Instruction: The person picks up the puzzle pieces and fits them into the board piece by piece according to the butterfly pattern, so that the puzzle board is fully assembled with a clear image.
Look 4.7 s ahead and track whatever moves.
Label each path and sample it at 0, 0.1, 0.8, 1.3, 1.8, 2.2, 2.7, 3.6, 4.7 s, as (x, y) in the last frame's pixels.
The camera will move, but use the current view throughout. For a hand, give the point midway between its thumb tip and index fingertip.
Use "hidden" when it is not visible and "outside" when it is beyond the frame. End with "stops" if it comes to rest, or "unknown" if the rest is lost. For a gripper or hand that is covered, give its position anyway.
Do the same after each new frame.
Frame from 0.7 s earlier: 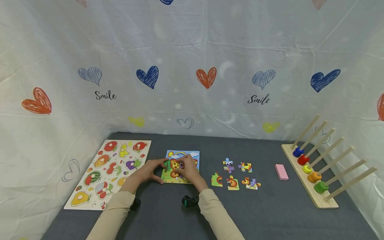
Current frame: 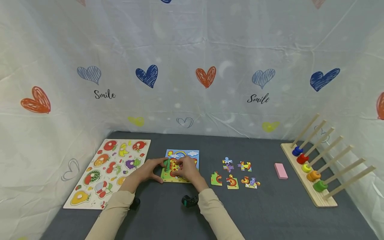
right hand: (171, 169) (172, 168) (173, 164) (172, 164) (171, 164) (171, 163) (176, 159) (226, 162) (228, 164)

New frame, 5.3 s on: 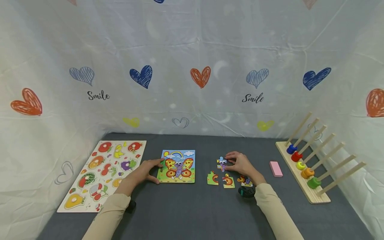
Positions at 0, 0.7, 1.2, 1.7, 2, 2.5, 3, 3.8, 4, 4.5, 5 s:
purple butterfly-head puzzle piece: (222, 163) (217, 161) (201, 162) (184, 164) (180, 164) stops
right hand: (223, 164) (219, 161) (203, 162) (187, 163) (182, 163) (179, 164) (177, 164) (179, 163) (178, 164) (179, 163) (212, 156)

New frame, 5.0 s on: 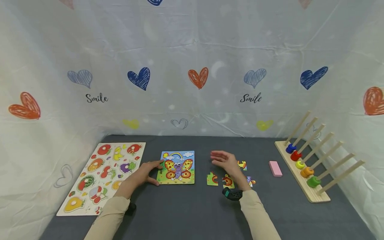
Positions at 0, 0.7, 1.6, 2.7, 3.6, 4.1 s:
yellow right-wing puzzle piece: (242, 165) (242, 165) (242, 163) (237, 162) (207, 162) (193, 163)
right hand: (211, 157) (245, 162) (244, 163) (241, 163) (211, 162) (197, 163)

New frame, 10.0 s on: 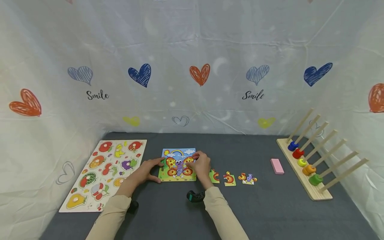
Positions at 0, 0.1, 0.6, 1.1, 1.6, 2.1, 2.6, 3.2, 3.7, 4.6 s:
green corner puzzle piece: (214, 177) (214, 177) (214, 177) (214, 177) (214, 177) (214, 178) (214, 178) (212, 174) (201, 172) (170, 174)
right hand: (188, 160) (188, 160) (189, 161) (193, 161) (212, 170) (214, 177) (214, 178) (214, 174) (203, 171) (174, 173)

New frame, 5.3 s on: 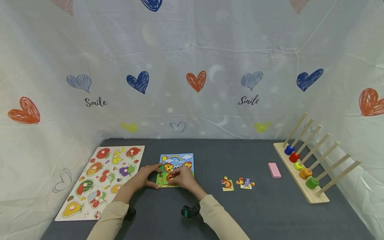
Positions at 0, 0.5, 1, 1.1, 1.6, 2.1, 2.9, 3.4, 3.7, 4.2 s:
right hand: (167, 179) (165, 179) (165, 178) (165, 177) (164, 179) (165, 177) (188, 173) (218, 170) (229, 173) (228, 183)

